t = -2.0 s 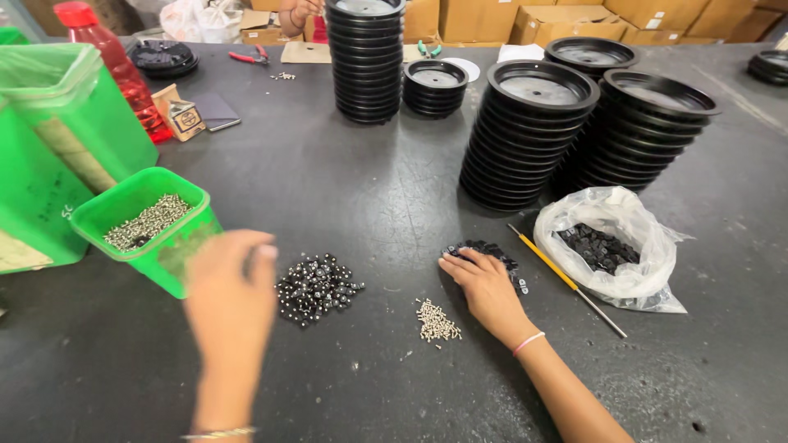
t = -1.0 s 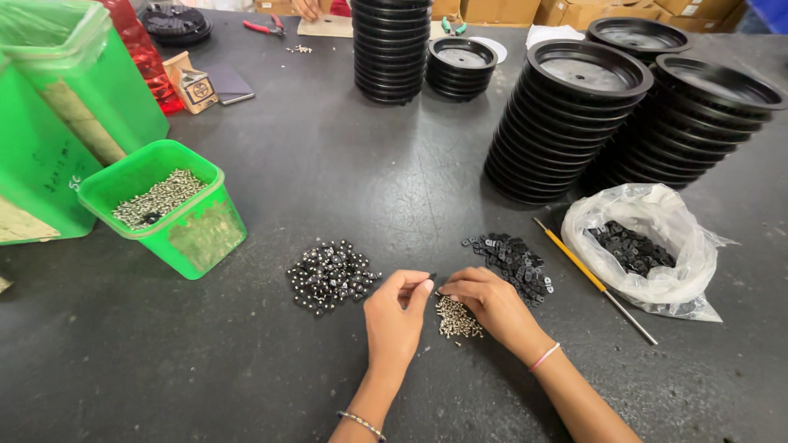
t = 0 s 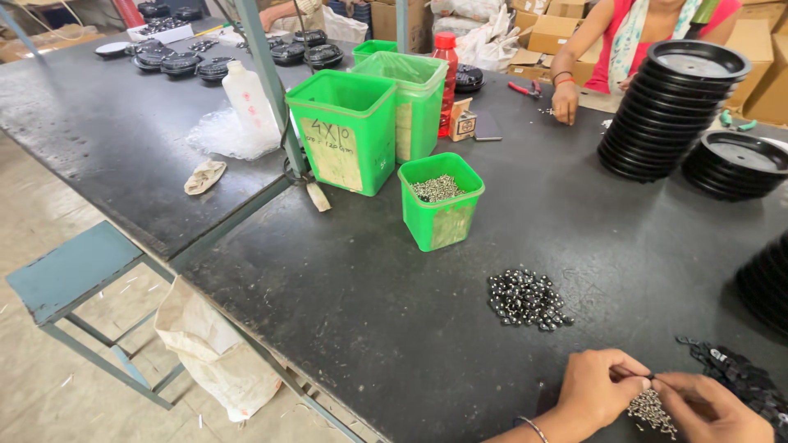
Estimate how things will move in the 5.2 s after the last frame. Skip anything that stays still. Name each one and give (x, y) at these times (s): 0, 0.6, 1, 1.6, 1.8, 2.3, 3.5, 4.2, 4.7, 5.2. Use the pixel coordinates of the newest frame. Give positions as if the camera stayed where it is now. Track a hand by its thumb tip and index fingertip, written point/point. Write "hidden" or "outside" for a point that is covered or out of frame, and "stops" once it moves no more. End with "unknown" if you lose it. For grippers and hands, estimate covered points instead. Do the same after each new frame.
small black plastic clip: (650, 375) (669, 384) (662, 395) (670, 402) (662, 387) (646, 383) (660, 402) (661, 404) (672, 419) (663, 417)
left hand: (645, 380)/(642, 377) (665, 391)/(659, 382) (654, 400)/(654, 392) (667, 409)/(669, 399) (653, 392)/(654, 385) (641, 385)/(639, 382) (655, 410)/(652, 403) (658, 413)/(656, 408) (675, 426)/(674, 419) (666, 424)/(664, 419)
right hand: (661, 388)/(663, 378) (687, 399)/(688, 383) (673, 412)/(671, 401) (682, 416)/(675, 404) (688, 423)/(684, 408) (673, 423)/(673, 416) (674, 415)/(678, 407) (673, 418)/(667, 404) (680, 424)/(678, 422) (668, 424)/(673, 427)

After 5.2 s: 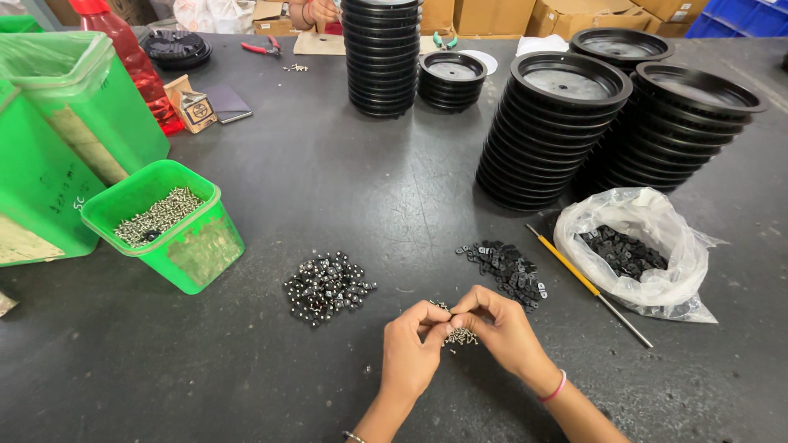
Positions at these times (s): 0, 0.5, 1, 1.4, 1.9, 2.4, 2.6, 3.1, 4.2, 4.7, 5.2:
yellow-handled screwdriver: (589, 285) (589, 285) (589, 285) (589, 285) (589, 285) (579, 277) (580, 272) (504, 290) (511, 299) stops
small black plastic clip: (449, 316) (453, 316) (450, 313) (446, 307) (434, 301) (429, 292) (429, 289) (406, 281) (409, 294) (410, 295) (416, 301)
left hand: (450, 321)/(448, 319) (452, 323)/(447, 319) (448, 320)/(447, 315) (448, 316)/(444, 312) (436, 311)/(434, 297) (425, 299)/(429, 297) (427, 294)/(425, 293) (403, 287)/(408, 274) (409, 297)/(412, 286) (409, 298)/(413, 288) (415, 304)/(418, 295)
right hand: (455, 318)/(459, 318) (459, 317)/(461, 320) (458, 312)/(460, 313) (457, 307)/(454, 307) (488, 290)/(484, 289) (570, 273)/(576, 267) (574, 264)/(579, 260) (490, 298)/(478, 279) (479, 307)/(473, 293) stops

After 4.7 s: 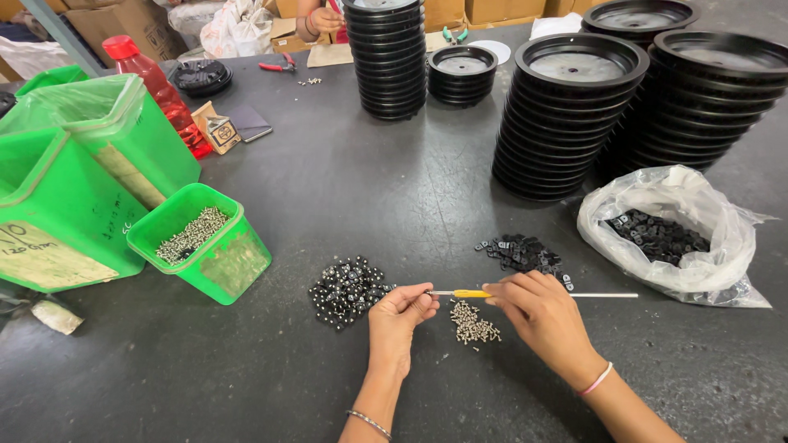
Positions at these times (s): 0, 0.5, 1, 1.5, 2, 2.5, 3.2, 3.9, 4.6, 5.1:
yellow-handled screwdriver: (524, 294) (527, 292) (525, 297) (628, 271) (616, 291) stops
small black plastic clip: (428, 293) (435, 298) (435, 299) (342, 273) hidden hidden hidden hidden hidden hidden
left hand: (428, 296)/(430, 286) (433, 301)/(436, 293) (435, 302)/(437, 293) (343, 280)/(339, 265) (448, 302)/(450, 286) (462, 304)/(461, 297) (454, 304)/(458, 296) (466, 311)/(462, 303) (471, 309)/(470, 299) (456, 304)/(457, 292)
right hand: (496, 304)/(489, 289) (499, 305)/(490, 293) (499, 307)/(489, 295) (590, 256)/(588, 246) (523, 266)/(523, 253) (500, 297)/(494, 289) (482, 317)/(478, 304) (483, 308)/(477, 302) (490, 300)/(482, 289) (492, 316)/(488, 308)

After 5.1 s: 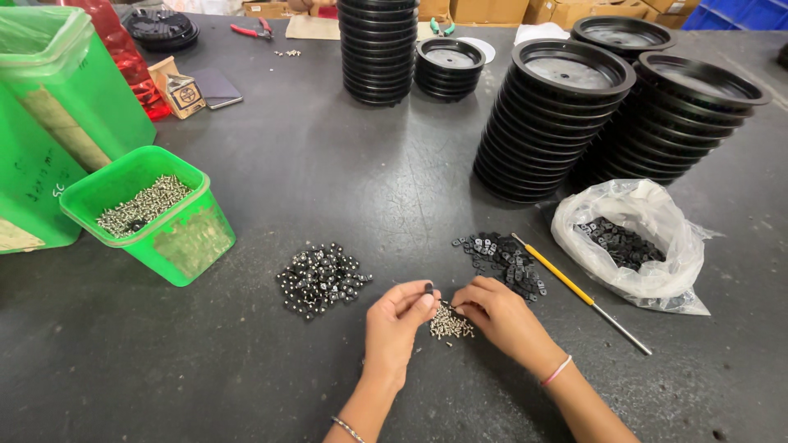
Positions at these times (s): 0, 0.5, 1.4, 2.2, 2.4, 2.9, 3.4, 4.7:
small black plastic clip: (428, 288) (445, 300) (335, 268) hidden hidden hidden hidden hidden
small black plastic clip: hidden hidden hidden (447, 301) (441, 295) (435, 294) (444, 298) (432, 290)
left hand: (429, 298)/(430, 285) (443, 308)/(442, 301) (333, 275)/(333, 262) (445, 306)/(439, 297) (435, 297)/(432, 291) (432, 300)/(431, 290) (440, 305)/(438, 296) (429, 297)/(428, 286)
right hand: (462, 311)/(459, 303) (457, 305)/(455, 296) (516, 265)/(512, 253) (458, 305)/(456, 292) (463, 305)/(460, 290) (459, 300)/(458, 290) (454, 306)/(456, 297) (451, 301)/(451, 292)

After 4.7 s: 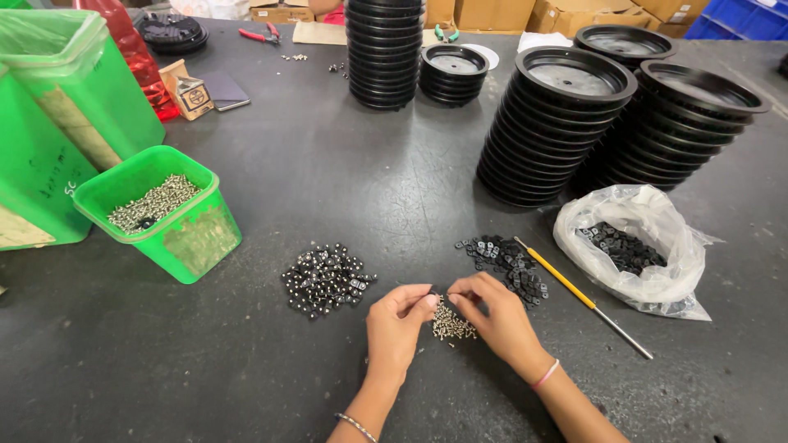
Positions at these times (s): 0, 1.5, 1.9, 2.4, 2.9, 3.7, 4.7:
small black plastic clip: (435, 292) (357, 267) hidden hidden hidden hidden hidden
small black plastic clip: hidden hidden hidden (431, 291) (426, 292) (441, 295) (448, 301)
left hand: (432, 298)/(431, 287) (352, 279)/(352, 261) (416, 294)/(416, 281) (421, 290)/(420, 281) (423, 297)/(423, 286) (434, 303)/(432, 295) (442, 306)/(442, 300)
right hand: (453, 302)/(453, 293) (506, 276)/(505, 265) (487, 281)/(484, 275) (449, 302)/(440, 289) (451, 301)/(447, 294) (457, 306)/(450, 293) (458, 305)/(455, 295)

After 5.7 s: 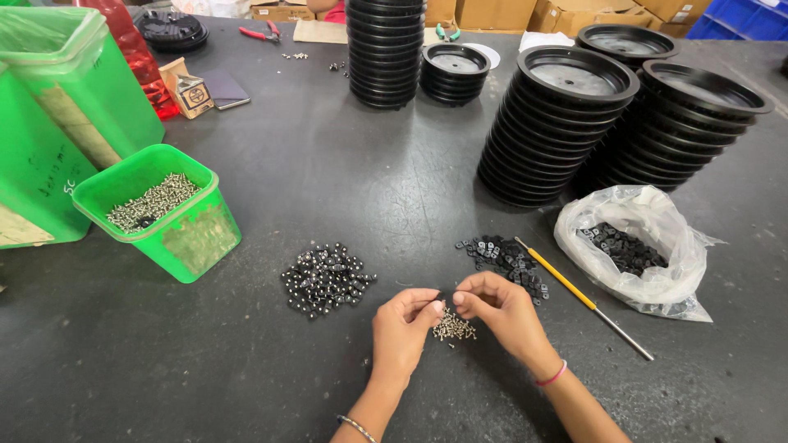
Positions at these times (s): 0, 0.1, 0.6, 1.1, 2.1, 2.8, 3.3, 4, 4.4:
small black plastic clip: (443, 295) (443, 296) (444, 299) (446, 300) (447, 301) (362, 263) hidden hidden hidden
left hand: (438, 305)/(438, 294) (440, 304)/(439, 295) (442, 307)/(441, 299) (443, 307)/(441, 302) (444, 307)/(444, 304) (357, 272)/(355, 261) (377, 282)/(378, 270) (418, 301)/(423, 291) (434, 298)/(443, 298)
right hand: (464, 296)/(460, 292) (464, 297)/(461, 292) (459, 303)/(451, 295) (459, 305)/(453, 296) (459, 305)/(454, 294) (497, 272)/(493, 257) (499, 283)/(481, 265) (463, 305)/(470, 293) (459, 301)/(454, 293)

